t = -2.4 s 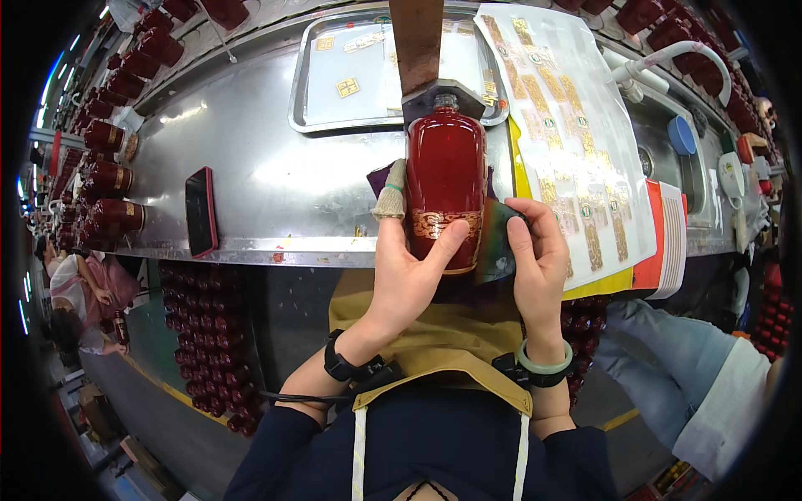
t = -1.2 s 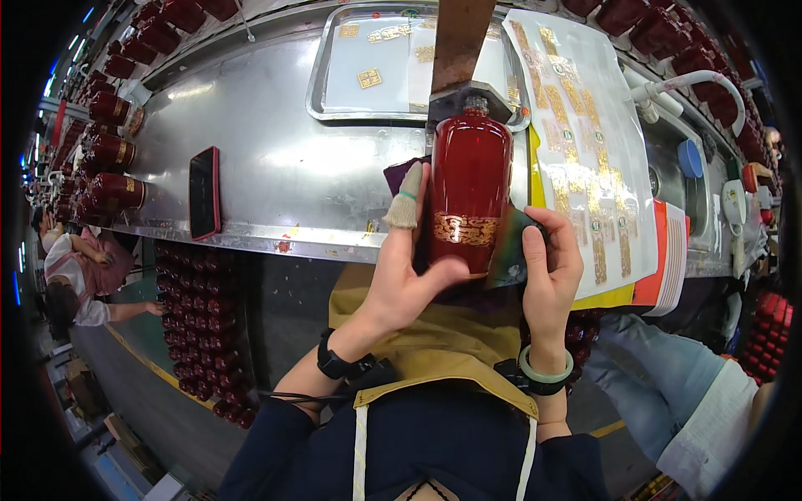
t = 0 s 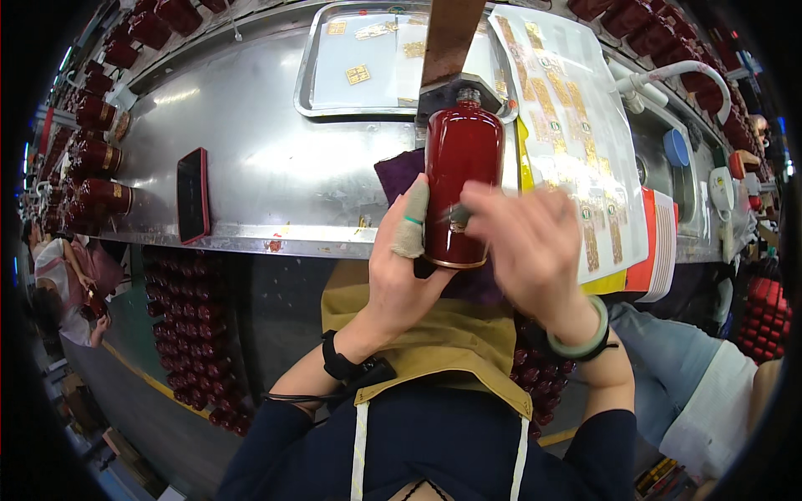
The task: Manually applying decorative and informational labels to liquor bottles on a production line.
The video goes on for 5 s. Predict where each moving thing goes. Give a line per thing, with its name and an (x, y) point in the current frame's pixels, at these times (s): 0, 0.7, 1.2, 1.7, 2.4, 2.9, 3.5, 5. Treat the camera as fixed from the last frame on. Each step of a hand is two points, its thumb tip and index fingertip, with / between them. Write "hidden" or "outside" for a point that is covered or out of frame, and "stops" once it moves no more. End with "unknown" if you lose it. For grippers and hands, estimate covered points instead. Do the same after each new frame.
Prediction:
dark green scraper card: (466, 215) (479, 182) (488, 157) (447, 224) (487, 169) (568, 174) (488, 213) (548, 212)
left hand: (459, 254)/(428, 188) (452, 247)/(417, 180) (458, 256)/(424, 189) (433, 254)/(415, 196) (441, 252)/(418, 189) (441, 251)/(466, 207) (443, 252)/(431, 201) (429, 252)/(447, 234)
right hand: (481, 231)/(469, 196) (460, 286)/(450, 272) (508, 185)/(506, 168) (469, 235)/(463, 221) (491, 177)/(500, 156) (557, 175)/(577, 157) (503, 233)/(499, 216) (542, 215)/(559, 200)

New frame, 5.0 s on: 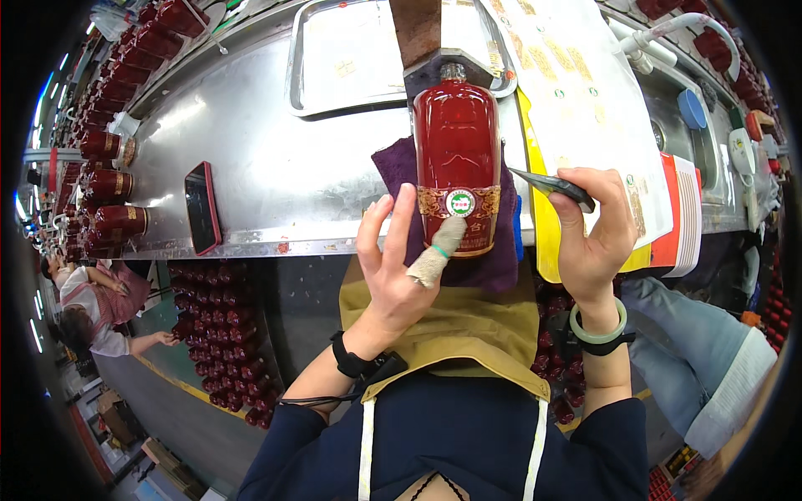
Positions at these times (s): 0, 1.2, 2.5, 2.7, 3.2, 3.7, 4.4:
dark green scraper card: (554, 188) hidden (483, 187) (465, 243) (523, 160) (471, 271) (478, 204)
left hand: (436, 240)/(450, 220) (453, 239)/(410, 172) (447, 239)/(415, 171) (448, 243)/(413, 176) (444, 236)/(413, 172) (441, 237)/(423, 175) (469, 234)/(409, 163)
right hand: (548, 191)/(564, 174) (454, 243)/(451, 227) (500, 214)/(490, 199) (494, 245)/(478, 240) (528, 167)/(531, 155) (492, 268)/(488, 256) (504, 240)/(492, 211)

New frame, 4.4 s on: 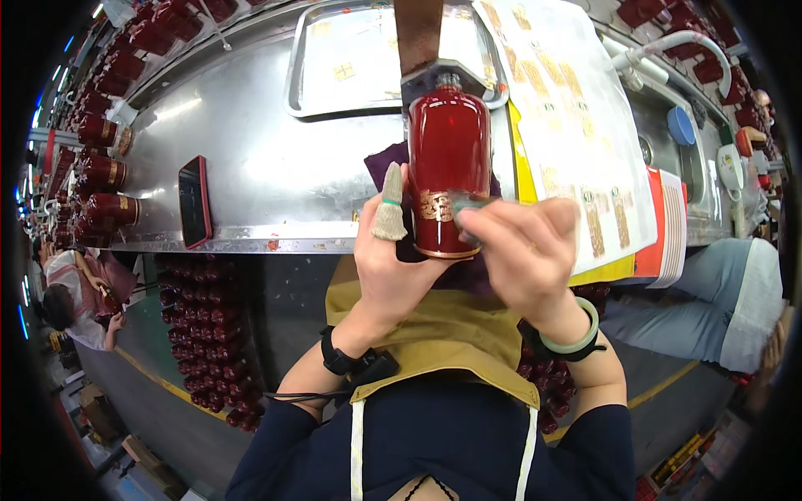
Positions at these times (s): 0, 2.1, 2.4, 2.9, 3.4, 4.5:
dark green scraper card: (469, 208) hidden (619, 58) (653, 318) hidden hidden
white backing paper sheet: hidden outside (552, 7) (689, 286) hidden hidden
left hand: (458, 239)/(404, 167) (446, 249)/(423, 184) (403, 220)/(392, 151) (366, 135)/(382, 105) unknown
right hand: (491, 244)/(481, 215) outside (604, 23)/(598, 22) (671, 310)/(678, 309) (578, 239)/(588, 227) (465, 36)/(471, 32)

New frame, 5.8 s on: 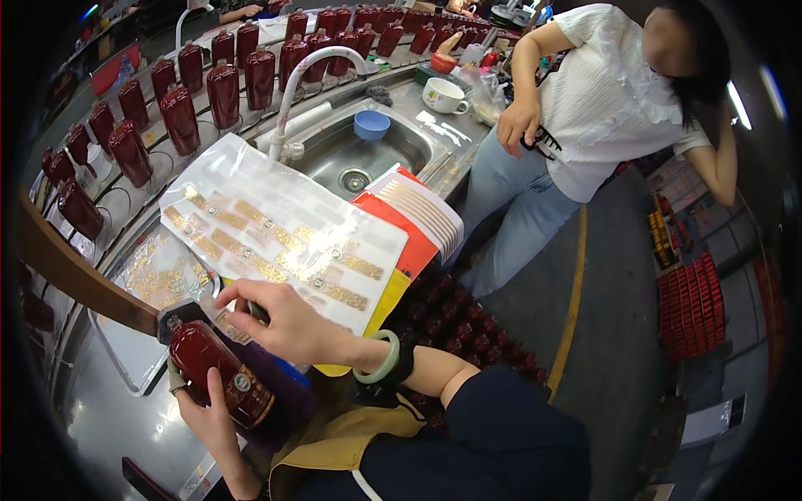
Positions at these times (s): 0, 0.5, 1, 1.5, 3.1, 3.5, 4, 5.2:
dark green scraper card: (256, 311) (261, 316) (252, 321) (220, 347) (223, 318) (222, 317) (222, 318) hidden
gold character decal label: (228, 324) (231, 324) (222, 326) (205, 354) (218, 359) stops
left hand: (208, 369)/(176, 351) (211, 371)/(188, 352) (211, 372)/(193, 351) (187, 374)/(187, 349) (225, 372)/(188, 348) (227, 371)/(186, 349) (224, 373)/(187, 353) (202, 367)/(183, 348)
right hand: (234, 317)/(225, 304) (236, 323)/(225, 305) (228, 327)/(218, 309) (203, 355)/(190, 337) (200, 348)/(198, 318) stops

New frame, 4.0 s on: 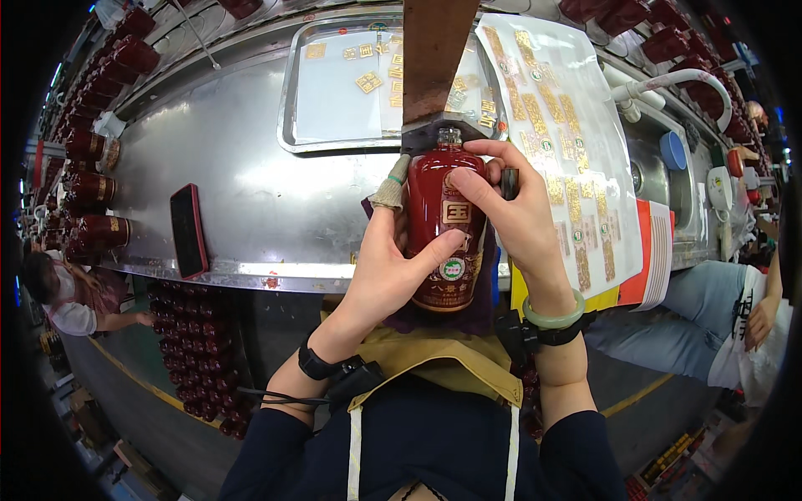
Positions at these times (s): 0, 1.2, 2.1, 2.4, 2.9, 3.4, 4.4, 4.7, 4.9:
dark green scraper card: (509, 183) hidden (510, 220) stops
left hand: (461, 235)/(416, 166) (442, 205)/(414, 157) unknown

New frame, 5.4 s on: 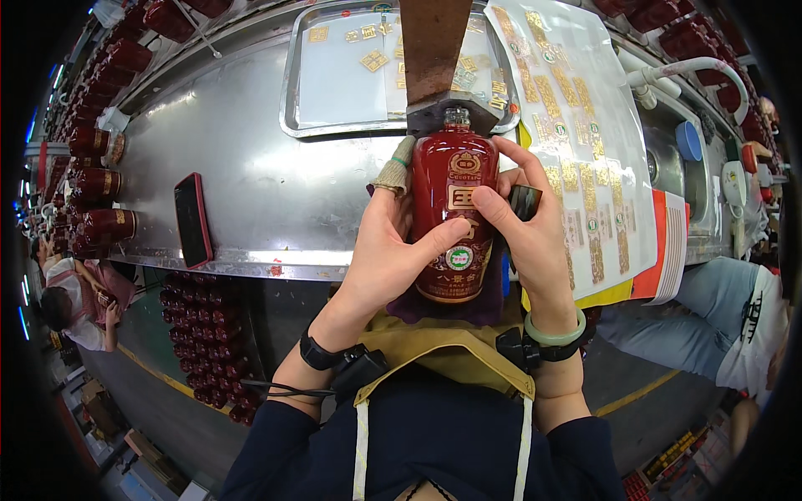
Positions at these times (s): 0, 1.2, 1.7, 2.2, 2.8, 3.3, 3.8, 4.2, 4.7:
dark green scraper card: (524, 203) (514, 199) (514, 161) (511, 108) (484, 140) (544, 96) (592, 198) (574, 221) (499, 159)
left hand: (466, 220)/(420, 144) (459, 195)/(422, 143) (470, 201)/(425, 145) (465, 215)/(422, 145) (380, 189)/(393, 149) (428, 289)/(440, 192) (453, 227)/(474, 147) (437, 284)/(461, 156) (401, 340)/(429, 241)
right hand: (469, 195)/(492, 147) (508, 175)/(515, 132) (504, 134)/(472, 103) (514, 121)/(510, 75) (494, 165)/(490, 141) (534, 107)/(546, 78) (597, 190)/(614, 167) (586, 209)/(595, 180) (498, 221)/(473, 198)

